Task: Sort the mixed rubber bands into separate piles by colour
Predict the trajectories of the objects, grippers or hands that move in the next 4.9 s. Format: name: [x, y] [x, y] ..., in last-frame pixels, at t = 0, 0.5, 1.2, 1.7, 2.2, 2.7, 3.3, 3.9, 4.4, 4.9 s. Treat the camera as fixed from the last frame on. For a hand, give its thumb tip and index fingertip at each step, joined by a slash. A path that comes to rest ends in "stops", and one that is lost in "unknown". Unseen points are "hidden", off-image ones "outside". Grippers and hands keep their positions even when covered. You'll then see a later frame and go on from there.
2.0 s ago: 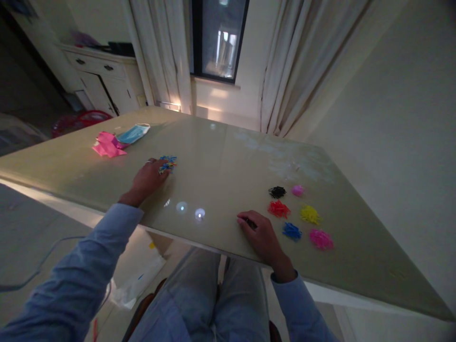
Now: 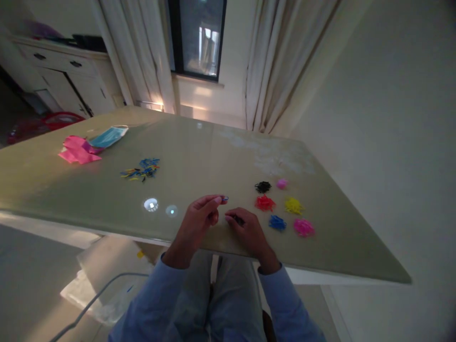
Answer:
blue rubber band: [225, 199] [258, 210] [280, 223] hidden hidden hidden hidden hidden hidden hidden
black rubber band: [143, 179] [143, 179] [143, 179] [143, 179] [143, 179] [143, 179] hidden hidden hidden [160, 174]
left hand: [222, 199]/[223, 199] [256, 208]/[256, 208] [275, 222]/[274, 227] [272, 218]/[271, 217] [198, 213]/[182, 223] [181, 210]/[172, 226] [170, 206]/[166, 224] [167, 208]/[162, 227] [165, 208]/[160, 228] [164, 206]/[157, 227]
right hand: [229, 217]/[225, 217] [233, 222]/[230, 227] [224, 226]/[220, 213] [225, 224]/[221, 218] [226, 219]/[223, 218] [173, 191]/[170, 186] [143, 180]/[147, 183] [143, 176]/[145, 180] [148, 179]/[152, 183] [163, 175]/[161, 174]

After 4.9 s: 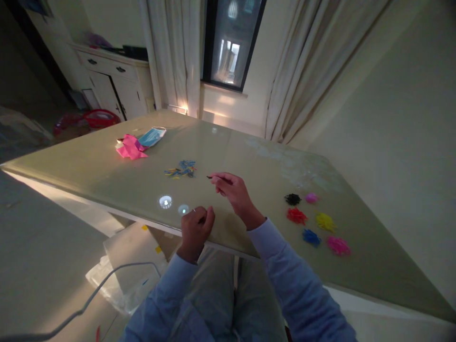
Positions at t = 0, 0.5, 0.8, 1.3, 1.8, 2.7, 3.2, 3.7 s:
black rubber band: [209, 178] [291, 214] [297, 218] [314, 213] [295, 197] hidden hidden hidden
left hand: [210, 208]/[204, 226] [211, 205]/[204, 222] [213, 205]/[205, 218] [212, 205]/[207, 216] [213, 205]/[207, 218] [207, 191]/[201, 203] [185, 175]/[182, 174] [182, 173]/[182, 174]
right hand: [213, 178]/[209, 177] [298, 220]/[293, 218] [307, 226]/[302, 221] [319, 218]/[313, 213] [299, 197]/[294, 197] [262, 221]/[261, 224] [258, 225]/[257, 228] [258, 225]/[257, 228]

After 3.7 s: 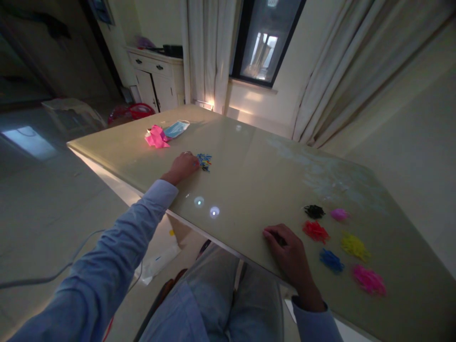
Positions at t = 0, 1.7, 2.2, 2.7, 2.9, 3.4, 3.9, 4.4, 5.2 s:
blue rubber band: hidden [332, 238] [332, 255] hidden hidden hidden hidden hidden hidden
left hand: [198, 165]/[198, 167] [340, 242]/[328, 241] [331, 254]/[325, 257] [328, 247]/[322, 249] [298, 220]/[291, 222] [238, 207]/[236, 210] [234, 206]/[236, 209] [230, 208]/[232, 210] [234, 203]/[233, 206]

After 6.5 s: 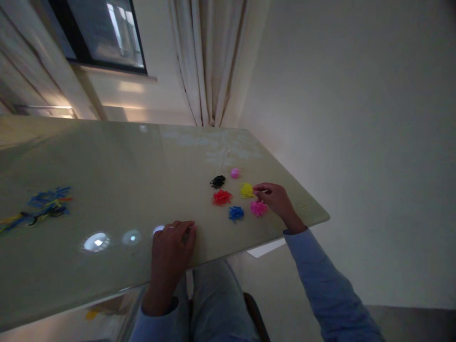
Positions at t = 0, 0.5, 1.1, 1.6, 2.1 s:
left hand: [194, 226]/[194, 225] [193, 228]/[191, 227] [193, 229]/[190, 228] [192, 228]/[193, 229] [90, 231]/[99, 228]
right hand: [255, 191]/[253, 190] [256, 186]/[252, 185] [254, 187]/[250, 183] [226, 208]/[221, 206] [174, 228]/[170, 228]

